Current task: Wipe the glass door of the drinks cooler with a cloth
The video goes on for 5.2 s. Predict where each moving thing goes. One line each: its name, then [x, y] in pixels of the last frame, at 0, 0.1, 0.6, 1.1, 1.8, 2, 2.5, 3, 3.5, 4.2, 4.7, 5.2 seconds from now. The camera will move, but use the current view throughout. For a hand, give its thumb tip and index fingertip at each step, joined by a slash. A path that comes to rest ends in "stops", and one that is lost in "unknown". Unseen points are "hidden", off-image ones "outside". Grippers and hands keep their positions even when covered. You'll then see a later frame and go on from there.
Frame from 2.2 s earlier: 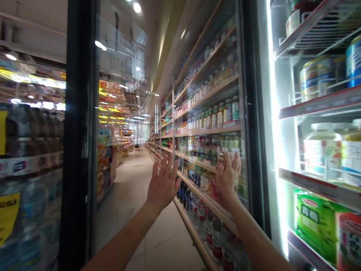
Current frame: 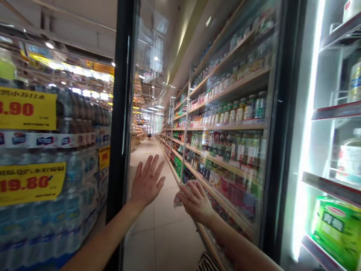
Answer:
small pale cloth: [182, 197] [188, 169] [189, 153] [143, 160] [159, 130] [146, 148] [203, 102] [254, 110] [251, 112] [240, 120] [227, 128] [213, 143]
left hand: [163, 176]/[165, 161] [162, 178]/[163, 163] [153, 193]/[157, 178] [130, 209]/[133, 193] [130, 177]/[126, 160] [137, 158]/[132, 140] [169, 115]/[165, 98] [185, 121]/[180, 105] [186, 121]/[180, 106] unknown
right hand: [186, 192]/[178, 185] [190, 174]/[186, 165] [187, 168]/[183, 157] [146, 175]/[139, 164] [157, 147]/[150, 136] [152, 146]/[143, 136] [204, 106]/[205, 94] [247, 115]/[251, 105] [246, 117]/[250, 107] [234, 126]/[240, 115] [228, 136]/[229, 124] [220, 144]/[217, 133]

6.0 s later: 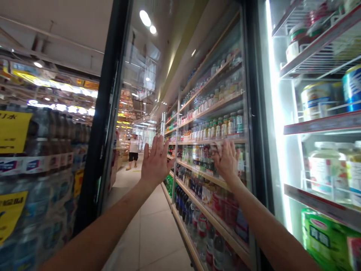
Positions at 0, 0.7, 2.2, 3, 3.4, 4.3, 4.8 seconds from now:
small pale cloth: [219, 151] [200, 162] [194, 126] [183, 128] [181, 130] [173, 165] [202, 151]
left hand: [174, 157]/[169, 140] [174, 158]/[169, 141] [149, 151]/[145, 136] [147, 153]/[143, 137] stops
right hand: [218, 152]/[224, 140] [205, 162]/[202, 151] [193, 133]/[191, 122] [185, 134]/[181, 123] [182, 137]/[178, 126] [180, 160]/[174, 151] [201, 155]/[200, 144]

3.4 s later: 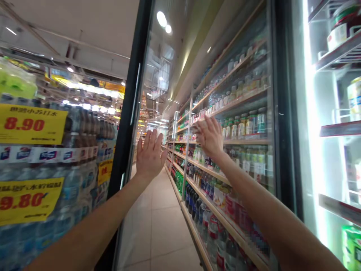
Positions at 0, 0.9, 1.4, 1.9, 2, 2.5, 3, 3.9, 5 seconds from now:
small pale cloth: [199, 129] [190, 163] [220, 151] [230, 160] [215, 172] [253, 175] [249, 184] [252, 209] [198, 164]
left hand: [166, 150]/[162, 134] [166, 150]/[162, 135] [166, 150]/[162, 134] [166, 150]/[161, 134] [166, 150]/[162, 135] [194, 188]/[196, 170] [194, 188]/[197, 171] unknown
right hand: [200, 135]/[196, 124] [197, 159]/[192, 150] [219, 155]/[218, 144] [229, 166]/[228, 153] [226, 172]/[222, 160] [247, 183]/[249, 171] [246, 191]/[249, 177] [250, 214]/[255, 200] [196, 179]/[194, 167]

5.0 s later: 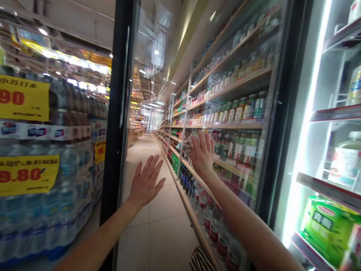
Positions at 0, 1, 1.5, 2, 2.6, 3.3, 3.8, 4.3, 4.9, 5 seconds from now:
small pale cloth: [193, 143] [167, 145] [155, 131] [167, 127] [167, 118] [176, 126] [155, 130] [177, 161] [176, 118] [184, 134]
left hand: [165, 178]/[163, 161] [171, 167]/[173, 152] [172, 138]/[172, 133] [176, 140]/[180, 133] [182, 132]/[182, 120] [182, 140]/[185, 132] [165, 144]/[165, 133] [174, 166]/[181, 157] [186, 138]/[188, 127] [187, 146]/[192, 137]
right hand: [190, 157]/[189, 145] [180, 149]/[181, 130] [197, 137]/[199, 122] [203, 139]/[204, 124] [204, 139]/[205, 125] stops

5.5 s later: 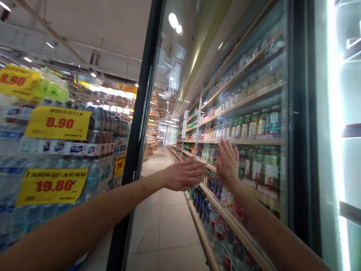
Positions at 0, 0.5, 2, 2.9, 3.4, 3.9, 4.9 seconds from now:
small pale cloth: [196, 171] [190, 153] [185, 172] [205, 142] [198, 134] [211, 152] [174, 160]
left hand: [194, 176]/[203, 170] [194, 175]/[201, 166] [185, 186]/[192, 176] [209, 156]/[213, 145] [204, 151]/[207, 140] [212, 162]/[216, 154] [177, 174]/[183, 164]
right hand: [217, 156]/[217, 142] [217, 156]/[218, 142] [218, 156]/[217, 144] [237, 155]/[239, 143] stops

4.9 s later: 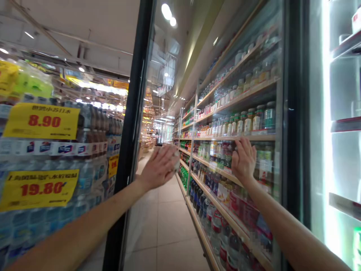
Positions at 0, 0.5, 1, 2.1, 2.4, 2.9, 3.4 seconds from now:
small pale cloth: [171, 157] [161, 168] [170, 195] [212, 183] [213, 162] [228, 189] [225, 164]
left hand: [175, 172]/[181, 161] [164, 187]/[172, 175] [167, 200]/[177, 190] [212, 190]/[218, 182] [214, 176]/[219, 167] [224, 193]/[230, 187] [228, 182]/[233, 174]
right hand: [235, 151]/[236, 138] [236, 151]/[236, 139] [234, 152]/[237, 139] [236, 190]/[239, 176] [236, 194]/[239, 179] [241, 200]/[244, 185] [249, 205]/[252, 189]

